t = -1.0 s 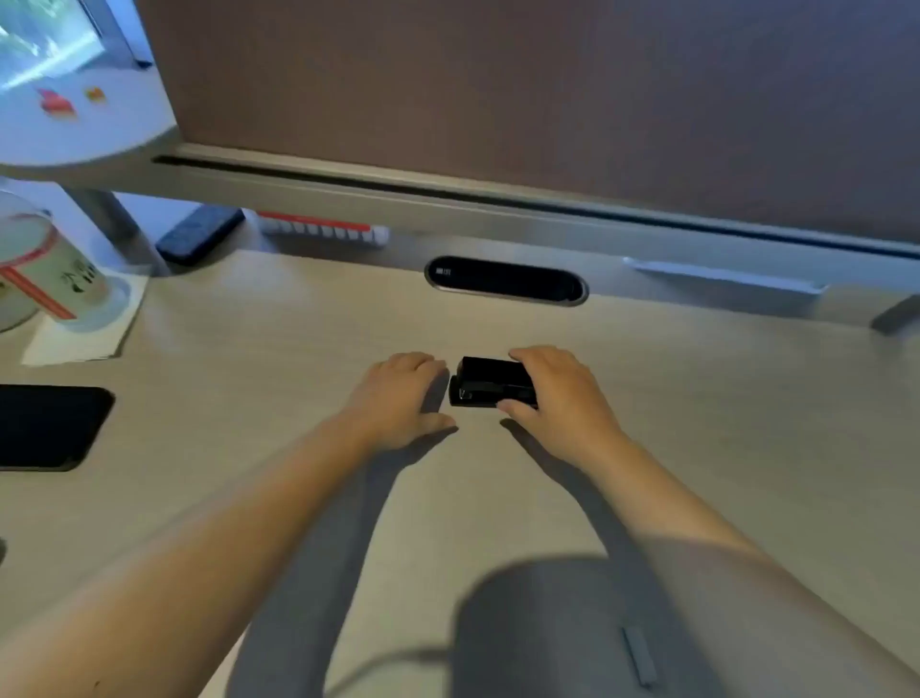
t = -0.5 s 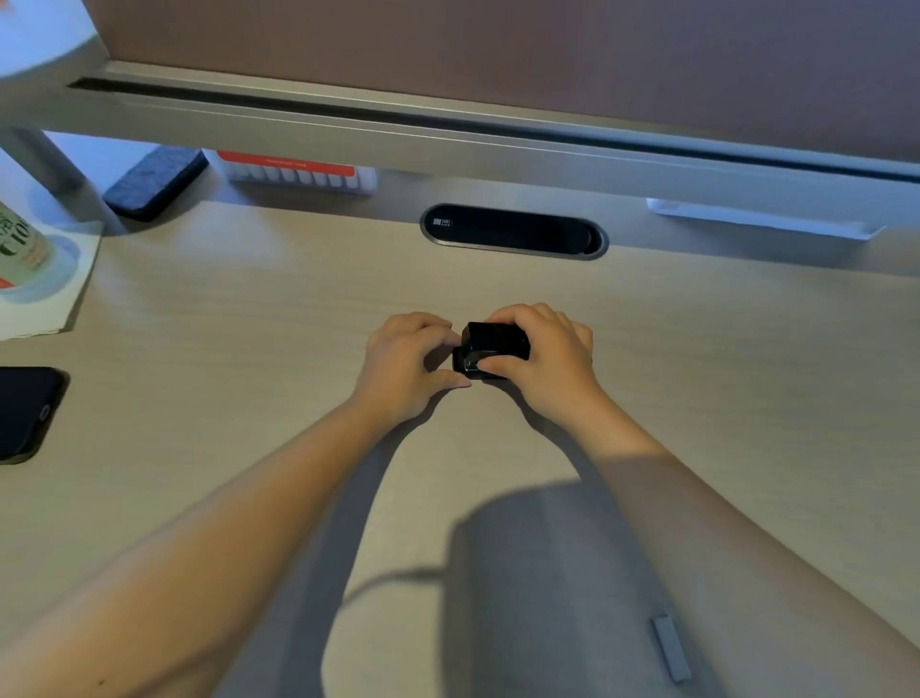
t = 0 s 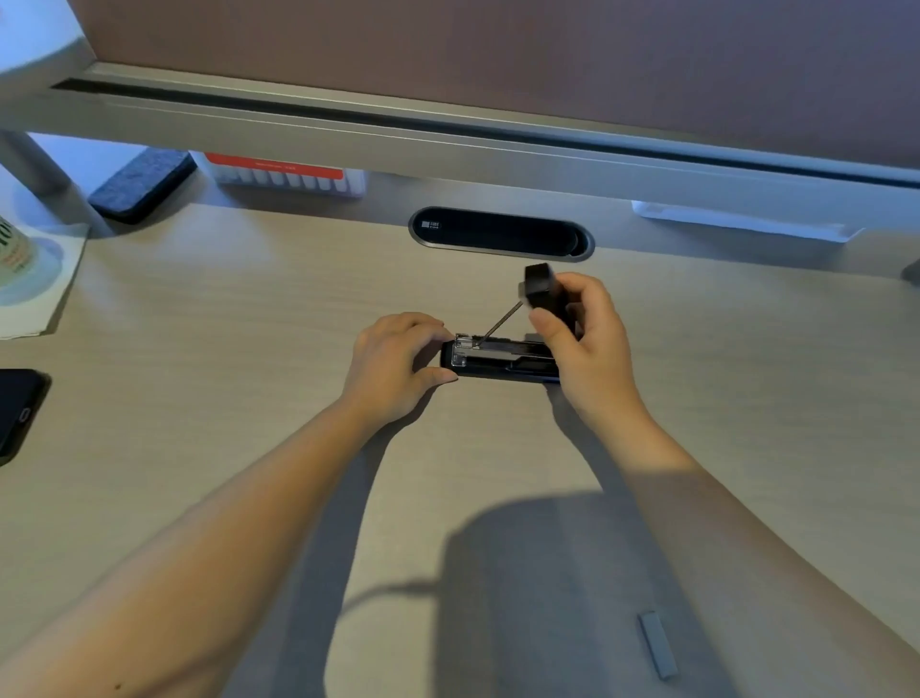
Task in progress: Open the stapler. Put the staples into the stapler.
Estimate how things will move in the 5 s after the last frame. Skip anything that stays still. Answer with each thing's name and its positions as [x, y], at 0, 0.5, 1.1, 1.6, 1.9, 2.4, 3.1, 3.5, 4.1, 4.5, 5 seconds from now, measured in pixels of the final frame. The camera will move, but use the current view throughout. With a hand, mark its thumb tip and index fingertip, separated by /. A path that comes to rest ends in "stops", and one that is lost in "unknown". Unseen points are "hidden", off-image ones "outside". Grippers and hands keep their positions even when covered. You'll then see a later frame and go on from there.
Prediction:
black stapler: [510, 355] [527, 362] [554, 460] [546, 497] [542, 518] [532, 696] outside outside outside [487, 670] outside
strip of silver staples: [658, 643] [658, 643] [658, 643] [652, 660] outside outside outside outside outside stops
left hand: [454, 370]/[449, 335] [453, 372]/[449, 333] [481, 481]/[472, 444] [499, 531]/[463, 474] [486, 550]/[456, 489] outside/[446, 644] outside/[454, 659] outside/[454, 658] outside/[455, 645] [412, 671]/[408, 605] [430, 669]/[420, 599]
right hand: [529, 310]/[538, 281] [676, 334]/[699, 304] [717, 468]/[771, 448] [639, 621]/[658, 620] [641, 644]/[640, 631] outside outside outside outside outside/[663, 655] outside

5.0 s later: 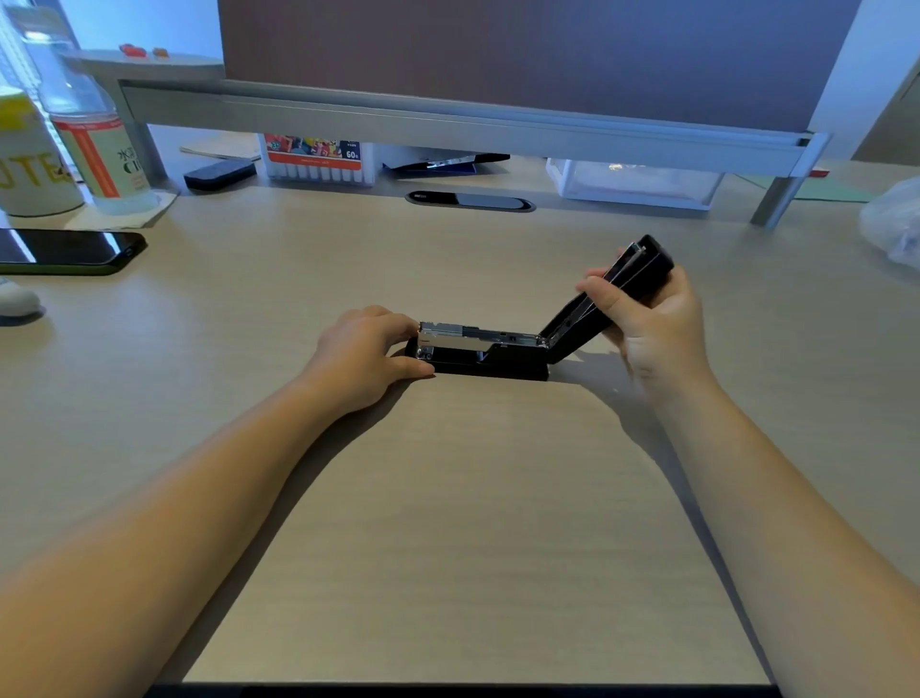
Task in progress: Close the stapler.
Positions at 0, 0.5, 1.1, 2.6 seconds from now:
black stapler: [489, 353] [502, 353] [504, 345] [496, 256]
left hand: [436, 359]/[426, 329] [450, 361]/[443, 334] [460, 297]/[456, 326] [463, 271]/[449, 258]
right hand: [580, 281]/[615, 253] [506, 326]/[514, 287] [519, 374]/[531, 317] [526, 272]/[544, 238]

